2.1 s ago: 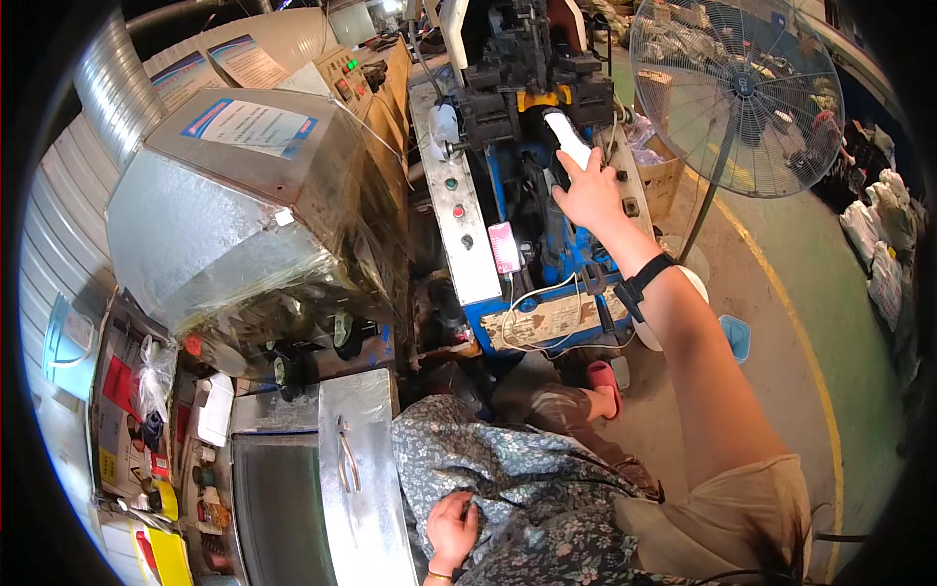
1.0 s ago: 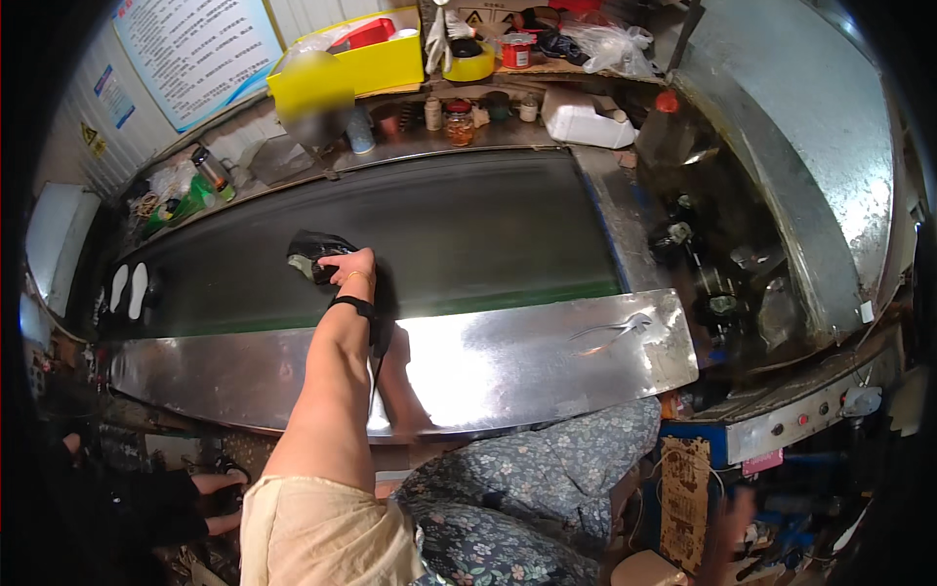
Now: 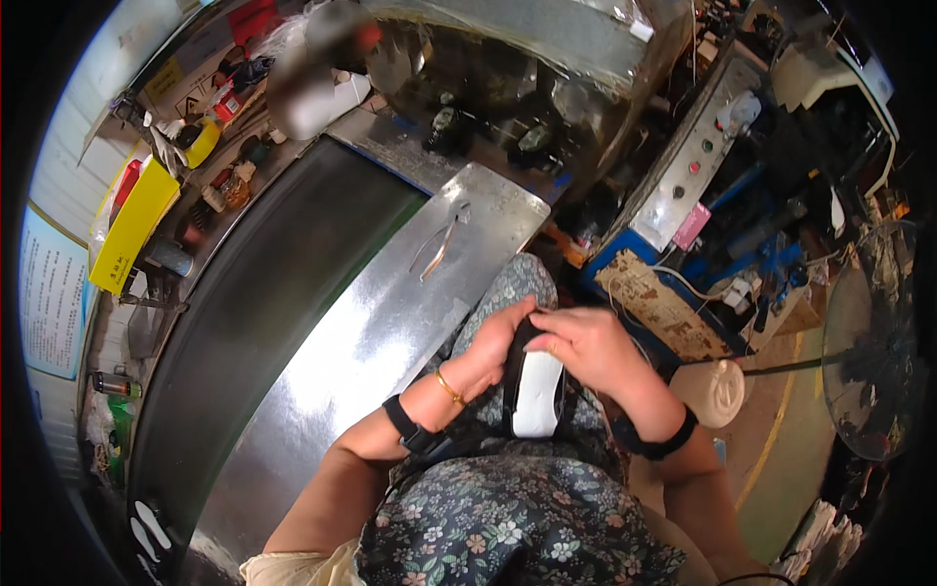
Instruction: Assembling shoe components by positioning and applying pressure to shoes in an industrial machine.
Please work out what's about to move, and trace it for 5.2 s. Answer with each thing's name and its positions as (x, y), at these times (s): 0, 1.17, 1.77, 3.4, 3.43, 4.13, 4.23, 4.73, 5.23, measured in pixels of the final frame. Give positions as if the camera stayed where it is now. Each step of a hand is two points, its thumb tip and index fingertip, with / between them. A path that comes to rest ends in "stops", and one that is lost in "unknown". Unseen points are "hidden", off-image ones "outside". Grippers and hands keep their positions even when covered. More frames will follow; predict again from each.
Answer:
black shoe with white insole on a last: (836, 209) (836, 209) (836, 209) (836, 209) (836, 209) (554, 306) (505, 344) (513, 275) (505, 138)
black shoe with white insole on a last: (536, 381) (529, 375) (510, 365) (417, 310) (410, 317) (393, 329) (393, 329) (380, 320) (433, 285)
left hand: (524, 299)/(543, 316) (515, 332)/(506, 307) (474, 302)/(473, 309) (410, 374)/(385, 326) (400, 377)/(365, 321) (471, 260)/(513, 256) (462, 268)/(495, 276) (377, 344)/(344, 329) (412, 302)/(437, 295)
right hand: (534, 346)/(537, 320) (525, 343)/(506, 363) (504, 348)/(521, 322) (661, 221)/(665, 209) (701, 218)/(707, 205) (564, 400)/(610, 308) (589, 376)/(585, 301) (584, 289)/(562, 281) (437, 339)/(445, 277)

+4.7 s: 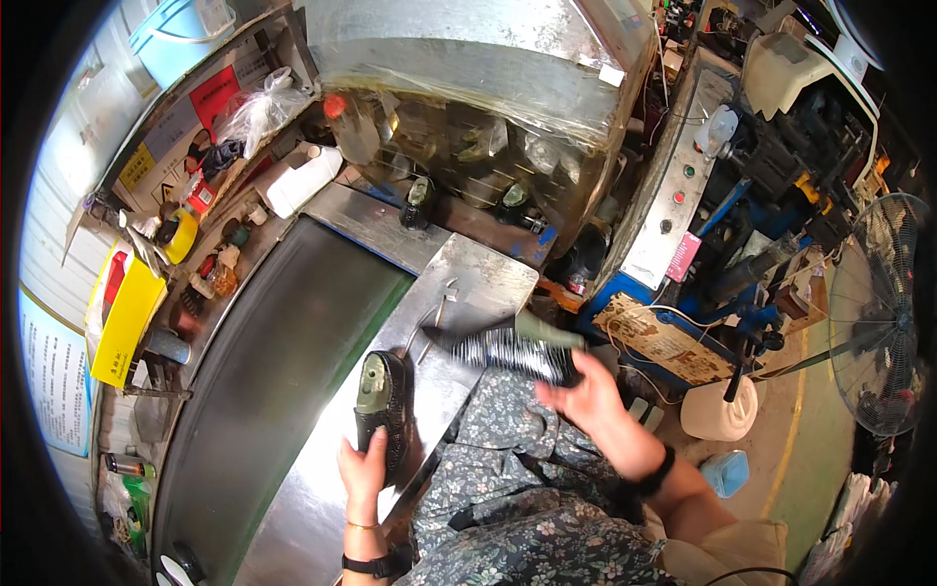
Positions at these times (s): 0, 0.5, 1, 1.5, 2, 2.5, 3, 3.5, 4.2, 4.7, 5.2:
black shoe with white insole on a last: (508, 352) (483, 202) stops
black shoe with white insole on a last: (382, 410) (428, 386) (842, 265) (837, 274) (840, 262) (822, 268) stops
black shoe with white insole on a last: hidden hidden hidden hidden hidden (231, 524) (231, 524) (228, 475) (537, 502) (546, 467) (538, 453)
left hand: (382, 433)/(348, 420) (410, 399)/(434, 386) (462, 444)/(461, 428) (484, 446)/(485, 435) (548, 481)/(561, 451) outside/(766, 575) (272, 440)/(247, 435) (249, 484)/(247, 497) (515, 381)/(543, 400) (543, 406)/(526, 380) (525, 402)/(516, 382)
right hand: (580, 359)/(557, 352) (439, 439)/(439, 371) (803, 285)/(825, 255) (783, 267)/(800, 236) (790, 260)/(807, 230) unknown

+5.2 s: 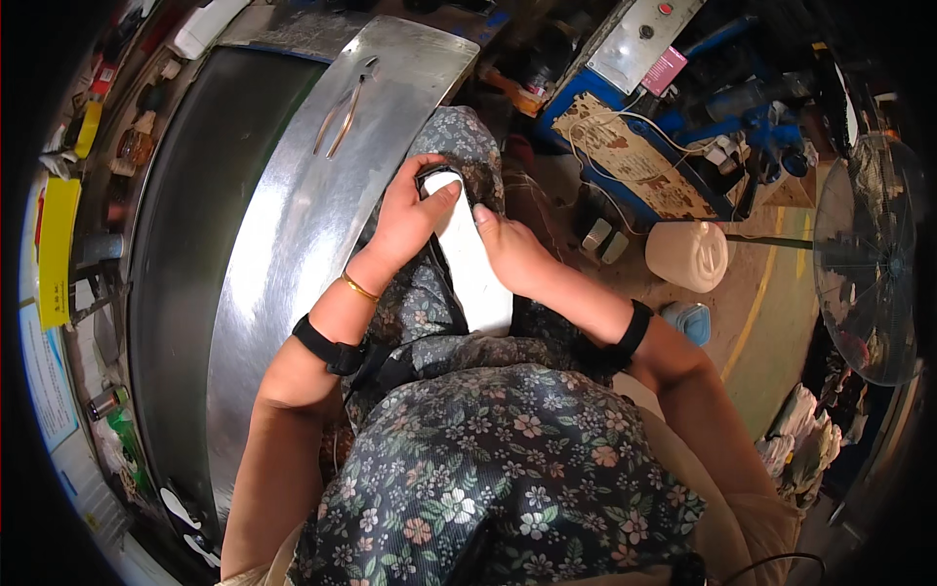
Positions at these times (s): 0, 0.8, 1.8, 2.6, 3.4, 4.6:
black shoe with white insole on a last: (849, 120) (849, 120) (849, 120) (837, 99) (450, 122) outside
black shoe with white insole on a last: (468, 252) (408, 255) (415, 245) (305, 231) (309, 226) (888, 150)
left hand: (456, 188)/(446, 164) (393, 205)/(380, 206) (408, 266)/(399, 240) (423, 229)/(417, 203) (303, 265)/(267, 261) (387, 271)/(384, 241)
right hand: (472, 209)/(472, 228) (421, 214)/(447, 177) (410, 118)/(398, 135) (777, 123)/(819, 113) (532, 145)/(519, 113) (822, 137)/(838, 117)

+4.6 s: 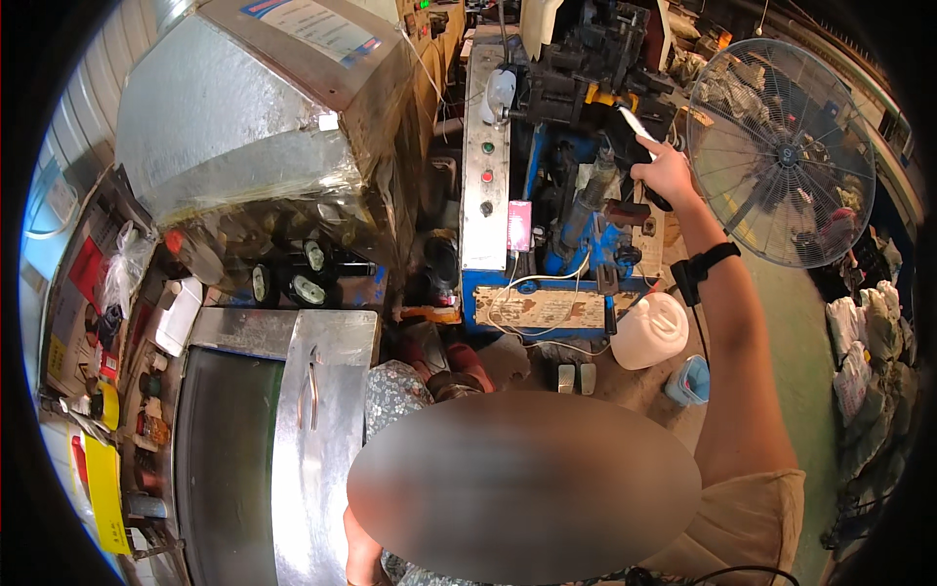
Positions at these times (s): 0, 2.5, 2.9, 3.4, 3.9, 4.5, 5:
black shoe with white insole on a last: (644, 149) (216, 448) (216, 448) (631, 88) (647, 99) (656, 168) (409, 503)
right hand: (637, 173)/(639, 137) (554, 384)/(550, 376) (551, 323)/(547, 313) (608, 126)/(629, 99) (610, 134)/(626, 110) (586, 231)/(615, 181) (432, 486)/(411, 470)

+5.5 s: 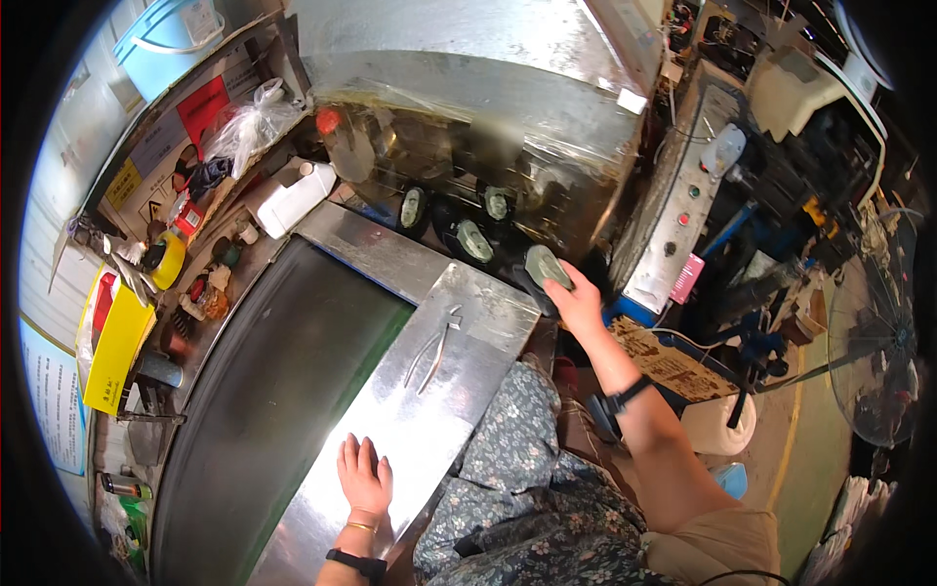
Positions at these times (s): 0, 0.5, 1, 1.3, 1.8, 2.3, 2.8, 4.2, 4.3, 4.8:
black shoe with white insole on a last: (545, 275) (465, 235) (440, 219) stops
left hand: (383, 464)/(365, 444) (384, 471)/(367, 448) (385, 468)/(368, 448) (384, 462)/(367, 441) (384, 454)/(367, 436) (386, 452)/(368, 434) (384, 455)/(367, 437) (356, 497)/(348, 484) (349, 523)/(342, 511) (351, 531)/(344, 520)
right hand: (544, 286)/(553, 267) (457, 246)/(480, 226) (427, 290)/(427, 274) outside outside (494, 484)/(510, 491) (498, 483)/(512, 490) (528, 413)/(539, 417) stops

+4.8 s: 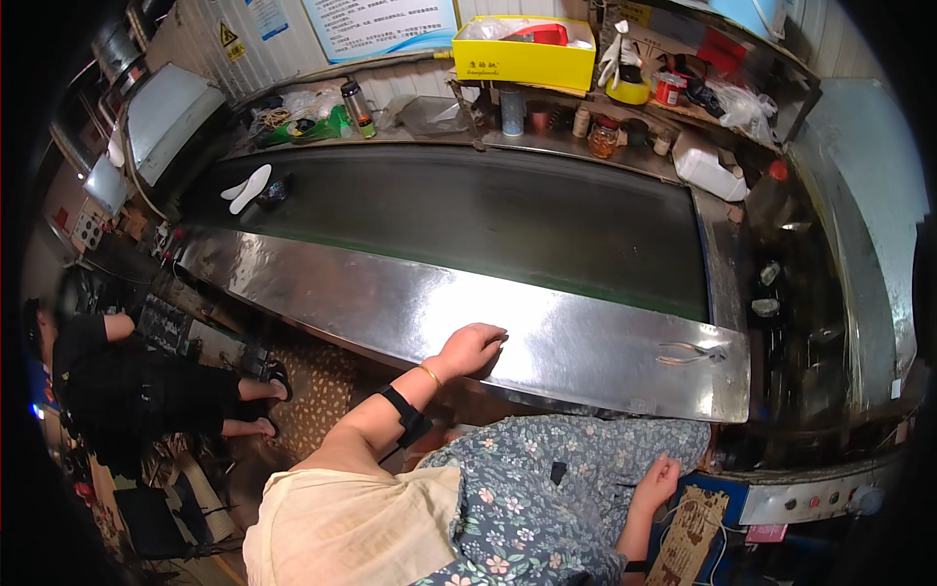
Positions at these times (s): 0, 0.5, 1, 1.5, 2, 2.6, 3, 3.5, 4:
black shoe with white insole on a last: hidden hidden hidden (409, 211) (546, 283) (648, 517) (640, 486) (622, 480) (628, 451)
left hand: (498, 345)/(504, 335) (493, 336)/(499, 329) (476, 318)/(481, 306) (413, 214)/(389, 228) (524, 308)/(527, 311) (701, 485)/(687, 509) (685, 456)/(695, 445) (666, 453)/(676, 444) (661, 421)/(639, 413)
right hand: (664, 456)/(660, 465) (663, 458)/(658, 468) (665, 461)/(659, 471) (665, 461)/(661, 470) (670, 409)/(690, 389) (643, 524)/(678, 512) (650, 492)/(653, 485) (640, 473)/(634, 483) (641, 450)/(661, 452)

